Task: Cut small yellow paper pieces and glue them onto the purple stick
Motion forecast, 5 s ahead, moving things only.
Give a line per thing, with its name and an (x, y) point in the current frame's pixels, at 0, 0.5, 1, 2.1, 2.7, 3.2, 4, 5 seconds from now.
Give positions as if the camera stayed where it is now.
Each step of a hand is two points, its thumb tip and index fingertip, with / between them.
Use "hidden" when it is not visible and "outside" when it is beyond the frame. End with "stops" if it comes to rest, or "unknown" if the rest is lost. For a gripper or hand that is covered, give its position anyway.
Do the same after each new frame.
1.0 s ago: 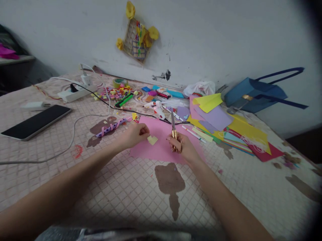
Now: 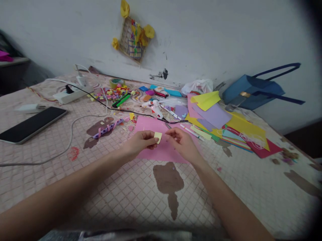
gold-handled scissors: (176, 132) (176, 132) (176, 132) (176, 132) (176, 132) (176, 132) (179, 128) (164, 141)
small pale yellow paper piece: (158, 137) (160, 142) (159, 140) (159, 140) (157, 142) (159, 140) (155, 134) (150, 129)
left hand: (161, 140)/(158, 141) (158, 143)/(163, 141) (161, 141)/(156, 136) (163, 142)/(159, 146) (164, 146)/(159, 149) (160, 139)/(157, 144) (157, 133)/(155, 137) (152, 127)/(150, 131)
right hand: (168, 136)/(167, 135) (164, 138)/(164, 141) (162, 139)/(162, 144) (163, 139)/(165, 143) (162, 139)/(163, 145) (162, 139)/(164, 144) (176, 134)/(176, 133) (162, 147)/(168, 152)

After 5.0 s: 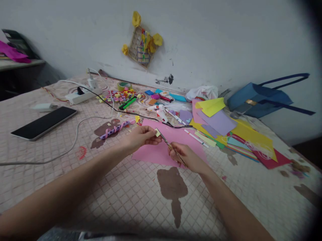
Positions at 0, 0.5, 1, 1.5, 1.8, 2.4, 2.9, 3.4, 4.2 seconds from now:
gold-handled scissors: (170, 146) (170, 146) (173, 140) (172, 140) (176, 137) (174, 139) (174, 137) (173, 137) (170, 144)
small pale yellow paper piece: (157, 133) (157, 133) (160, 138) (164, 145) (159, 136) (165, 145) (163, 145) (164, 145) (161, 129)
left hand: (158, 131)/(157, 135) (158, 132)/(156, 135) (161, 136)/(158, 140) (165, 142)/(162, 145) (159, 136)/(155, 138) (166, 144)/(162, 146) (166, 142)/(161, 146) (167, 146)/(163, 149) (162, 128)/(160, 132)
right hand: (168, 151)/(173, 156) (168, 151)/(173, 156) (166, 147)/(170, 149) (166, 147)/(169, 150) (169, 143)/(170, 145) (167, 144)/(169, 148) (168, 142)/(169, 147) (166, 144)/(168, 149) (164, 149)/(169, 154)

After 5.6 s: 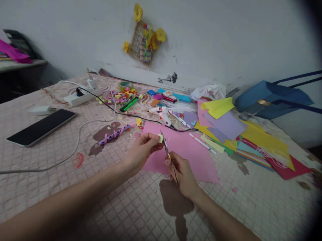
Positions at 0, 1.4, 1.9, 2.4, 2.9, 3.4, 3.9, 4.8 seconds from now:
gold-handled scissors: (169, 156) (175, 150) (173, 153) (172, 155) (172, 155) (173, 155) (170, 154) (169, 157)
right hand: (163, 160)/(168, 167) (172, 152)/(171, 161) (170, 155)/(172, 166) (169, 159)/(174, 169) (168, 160)/(174, 169) (169, 158)/(174, 168) (168, 157)/(169, 167) (164, 160)/(169, 169)

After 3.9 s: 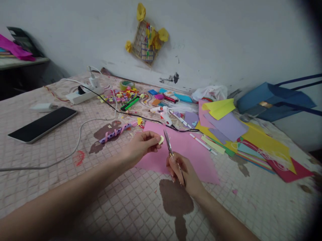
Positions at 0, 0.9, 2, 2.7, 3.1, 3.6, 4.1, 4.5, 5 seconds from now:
gold-handled scissors: (171, 154) (170, 157) (169, 156) (169, 156) (169, 156) (169, 156) (171, 152) (177, 146) (180, 149)
small pale yellow paper piece: (161, 140) (159, 138) (160, 138) (159, 139) (159, 138) (159, 138) (162, 140) (165, 146) (169, 153)
left hand: (163, 139)/(160, 141) (161, 138)/(159, 140) (162, 138)/(160, 140) (162, 138)/(159, 140) (162, 138)/(159, 140) (162, 138)/(159, 140) (163, 139)/(162, 140) (168, 157)/(174, 159) (170, 151)/(167, 156)
right hand: (169, 157)/(169, 167) (164, 160)/(169, 169) (162, 160)/(169, 169) (162, 159)/(169, 169) (163, 159)/(169, 169) (164, 159)/(169, 169) (169, 153)/(169, 164) (174, 154)/(178, 160) (172, 154)/(173, 159)

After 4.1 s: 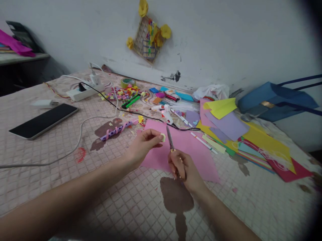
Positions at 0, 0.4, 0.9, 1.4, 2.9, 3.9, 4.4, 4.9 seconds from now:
gold-handled scissors: (173, 150) (178, 144) (182, 147) (173, 153) stops
small pale yellow paper piece: (163, 138) (166, 144) (170, 152) (162, 136) stops
left hand: (164, 137)/(163, 138) (170, 155)/(175, 157) (171, 149)/(168, 154) (164, 136)/(161, 139) stops
right hand: (171, 152)/(170, 162) (176, 152)/(180, 158) (173, 152)/(174, 157) (169, 155)/(171, 166) (165, 159)/(172, 166) (170, 156)/(173, 165) (169, 158)/(175, 167) (169, 158)/(175, 167)

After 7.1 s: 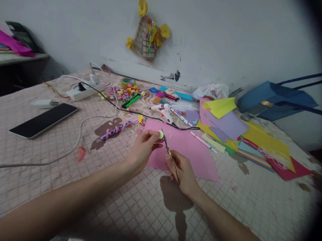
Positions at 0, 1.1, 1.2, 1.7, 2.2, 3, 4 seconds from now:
gold-handled scissors: (170, 153) (170, 152) (175, 148) (180, 145) (180, 144) (174, 153) (174, 153)
small pale yellow paper piece: (161, 135) (161, 135) (164, 138) (170, 156) (168, 144) (163, 135) (163, 136)
left hand: (162, 133)/(160, 137) (162, 133)/(160, 138) (165, 137)/(163, 141) (173, 155)/(168, 157) (171, 145)/(167, 148) (165, 137)/(161, 139) (166, 137)/(161, 139)
right hand: (165, 155)/(169, 165) (165, 154)/(169, 164) (169, 151)/(172, 160) (174, 155)/(175, 158) (179, 148)/(176, 157) (170, 157)/(175, 166) (170, 157)/(176, 166)

